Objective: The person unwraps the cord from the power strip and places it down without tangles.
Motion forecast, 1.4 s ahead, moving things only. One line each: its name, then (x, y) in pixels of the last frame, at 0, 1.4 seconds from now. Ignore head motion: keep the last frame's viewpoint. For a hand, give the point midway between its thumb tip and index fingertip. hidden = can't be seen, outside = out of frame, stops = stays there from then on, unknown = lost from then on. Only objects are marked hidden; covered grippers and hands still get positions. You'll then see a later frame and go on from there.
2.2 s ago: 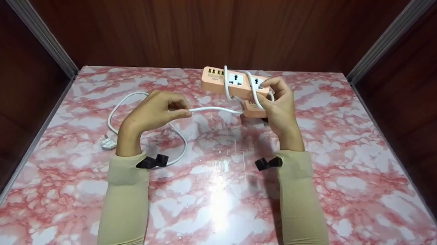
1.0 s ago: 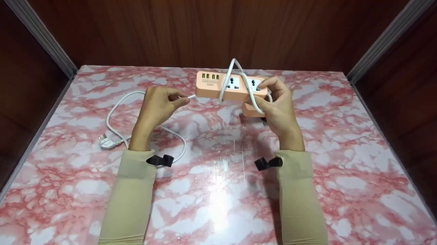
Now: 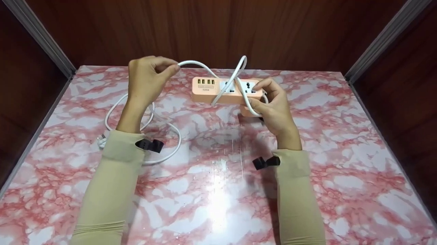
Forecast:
left hand: (182, 62) (166, 32)

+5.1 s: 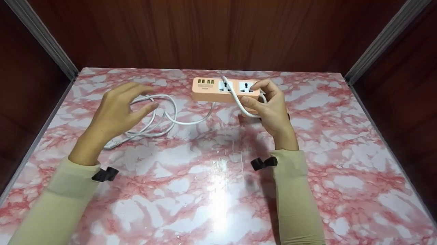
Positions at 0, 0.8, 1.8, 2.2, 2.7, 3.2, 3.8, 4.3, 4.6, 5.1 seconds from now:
left hand: (160, 97) (212, 114) (214, 111) (208, 107) (200, 100) (194, 90) (186, 83) (182, 80) (180, 78) (178, 78)

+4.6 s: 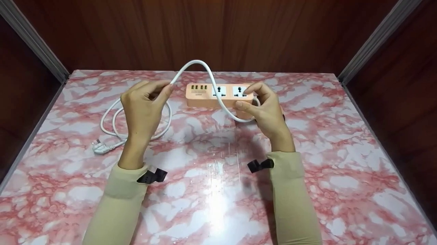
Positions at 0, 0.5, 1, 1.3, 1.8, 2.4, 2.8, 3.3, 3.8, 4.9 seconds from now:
peach power strip with white cord: (220, 95) (221, 93) (220, 93) (221, 92) (222, 91) (221, 90) (222, 91) (209, 94) (191, 95) (186, 101)
left hand: (175, 80) (173, 80) (169, 84) (168, 89) (167, 100) (165, 112) (161, 119) (148, 124) (136, 129) (134, 131)
right hand: (244, 97) (245, 96) (244, 96) (245, 95) (245, 95) (245, 95) (244, 94) (233, 98) (211, 97) (203, 102)

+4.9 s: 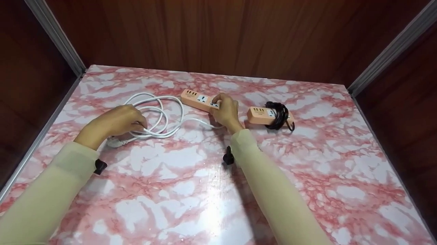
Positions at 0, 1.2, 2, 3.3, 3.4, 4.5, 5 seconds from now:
peach power strip with white cord: (202, 101) (174, 94) stops
left hand: (148, 128) (127, 136) (129, 124) (213, 102) (217, 104) (239, 115) (240, 116)
right hand: (215, 104) (194, 102) (210, 90) (308, 105) (307, 107) (291, 117) (288, 118)

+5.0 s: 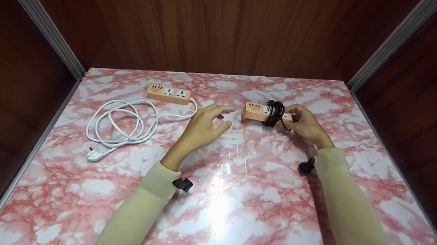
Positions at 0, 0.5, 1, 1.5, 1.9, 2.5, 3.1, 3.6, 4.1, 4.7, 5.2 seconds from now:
peach power strip with black cord: (268, 113) (265, 112) (264, 111) (264, 113) (254, 110) (239, 119) (237, 124) (234, 130) (230, 139) (232, 136) (236, 124)
left hand: (237, 115) (236, 114) (237, 114) (234, 113) (227, 105) (217, 98) (226, 102) (234, 106) (240, 115) (238, 111) (233, 108)
right hand: (286, 116) (283, 112) (282, 112) (279, 112) (274, 110) (264, 119) (262, 125) (259, 130) (255, 138) (256, 135) (261, 125)

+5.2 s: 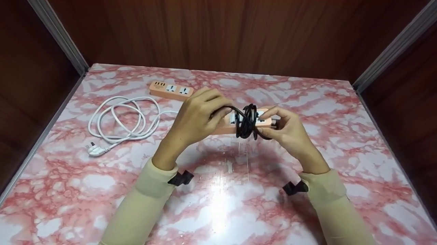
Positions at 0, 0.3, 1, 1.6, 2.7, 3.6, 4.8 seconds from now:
peach power strip with black cord: (238, 121) (249, 112) (261, 99) (263, 97) (259, 105) (254, 111) (256, 107)
left hand: (235, 105) (236, 110) (237, 124) (235, 128) (224, 115) (217, 100) (238, 60)
right hand: (264, 123) (271, 116) (285, 107) (287, 107) (284, 111) (280, 115) (281, 111)

